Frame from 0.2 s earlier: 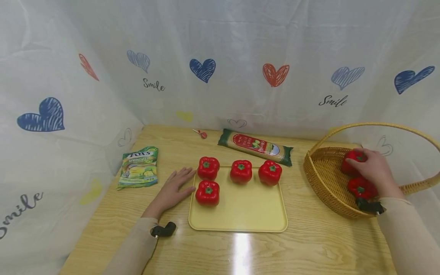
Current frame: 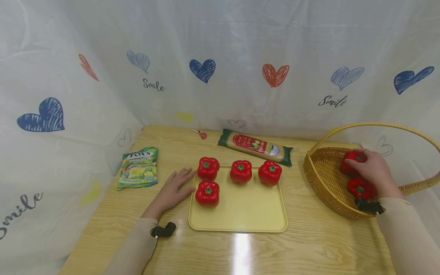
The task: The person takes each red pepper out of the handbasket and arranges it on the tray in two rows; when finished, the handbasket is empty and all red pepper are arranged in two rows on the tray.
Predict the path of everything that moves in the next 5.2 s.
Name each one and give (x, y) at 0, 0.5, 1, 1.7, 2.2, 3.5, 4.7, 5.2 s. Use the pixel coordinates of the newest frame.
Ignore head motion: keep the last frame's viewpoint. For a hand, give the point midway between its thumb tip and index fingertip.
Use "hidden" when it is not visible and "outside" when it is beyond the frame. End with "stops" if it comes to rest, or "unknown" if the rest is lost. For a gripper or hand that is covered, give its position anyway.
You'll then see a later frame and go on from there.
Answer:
red bell pepper: (353, 162) (351, 163) (350, 162) (350, 161) (347, 163) (341, 167) (321, 177) (307, 185)
right hand: (353, 155) (349, 157) (348, 155) (347, 155) (344, 157) (335, 164) (314, 176) (299, 186)

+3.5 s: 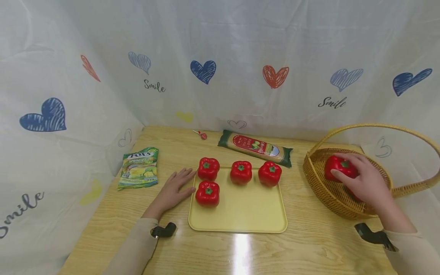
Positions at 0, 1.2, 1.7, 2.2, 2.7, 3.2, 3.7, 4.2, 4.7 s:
red bell pepper: (340, 168) (321, 177) (307, 186) (294, 191) (282, 195) (268, 197) (258, 197) (249, 196) (244, 196)
right hand: (335, 164) (313, 177) (299, 186) (286, 193) (273, 197) (259, 199) (249, 200) (240, 199) (235, 199)

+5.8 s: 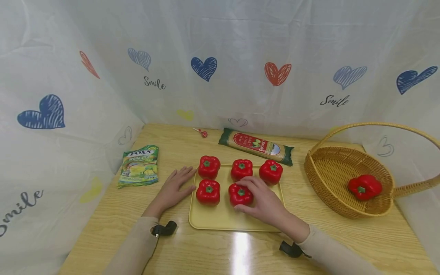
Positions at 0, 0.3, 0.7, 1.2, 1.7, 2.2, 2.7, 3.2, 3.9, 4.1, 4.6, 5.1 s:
right hand: (233, 198) (233, 198) (235, 198) (243, 194) (257, 190) (270, 187) (283, 185) (295, 183) (315, 178) (323, 179) (337, 180) (349, 181)

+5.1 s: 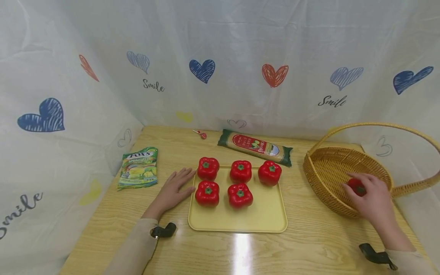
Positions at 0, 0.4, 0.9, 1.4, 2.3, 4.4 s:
red bell pepper: (362, 187) (362, 187) (362, 186) (362, 185) (348, 182) (347, 180)
right hand: (348, 182) (352, 183) (356, 186) (360, 185) (347, 180) (344, 176)

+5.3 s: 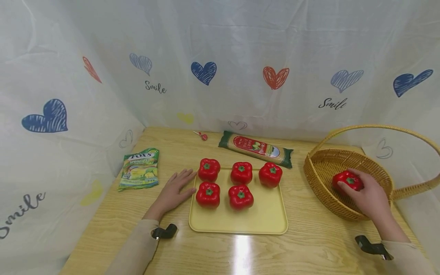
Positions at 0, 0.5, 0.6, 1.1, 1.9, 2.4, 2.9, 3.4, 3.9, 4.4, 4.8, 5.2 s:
red bell pepper: (348, 183) (348, 182) (348, 181) (346, 181) (344, 180) (339, 181) (330, 184) (318, 187) (308, 191) (296, 195) (288, 197) (280, 199)
right hand: (345, 177) (345, 177) (345, 177) (345, 176) (343, 174) (337, 175) (326, 180) (314, 184) (304, 188) (292, 193) (283, 195) (275, 197)

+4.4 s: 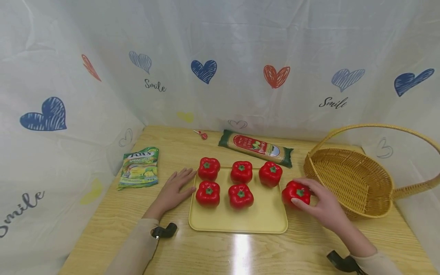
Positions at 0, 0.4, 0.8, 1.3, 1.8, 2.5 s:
red bell pepper: (296, 194) (288, 197) (280, 198) (273, 199) stops
right hand: (292, 192) (283, 194) (275, 196) (268, 197) stops

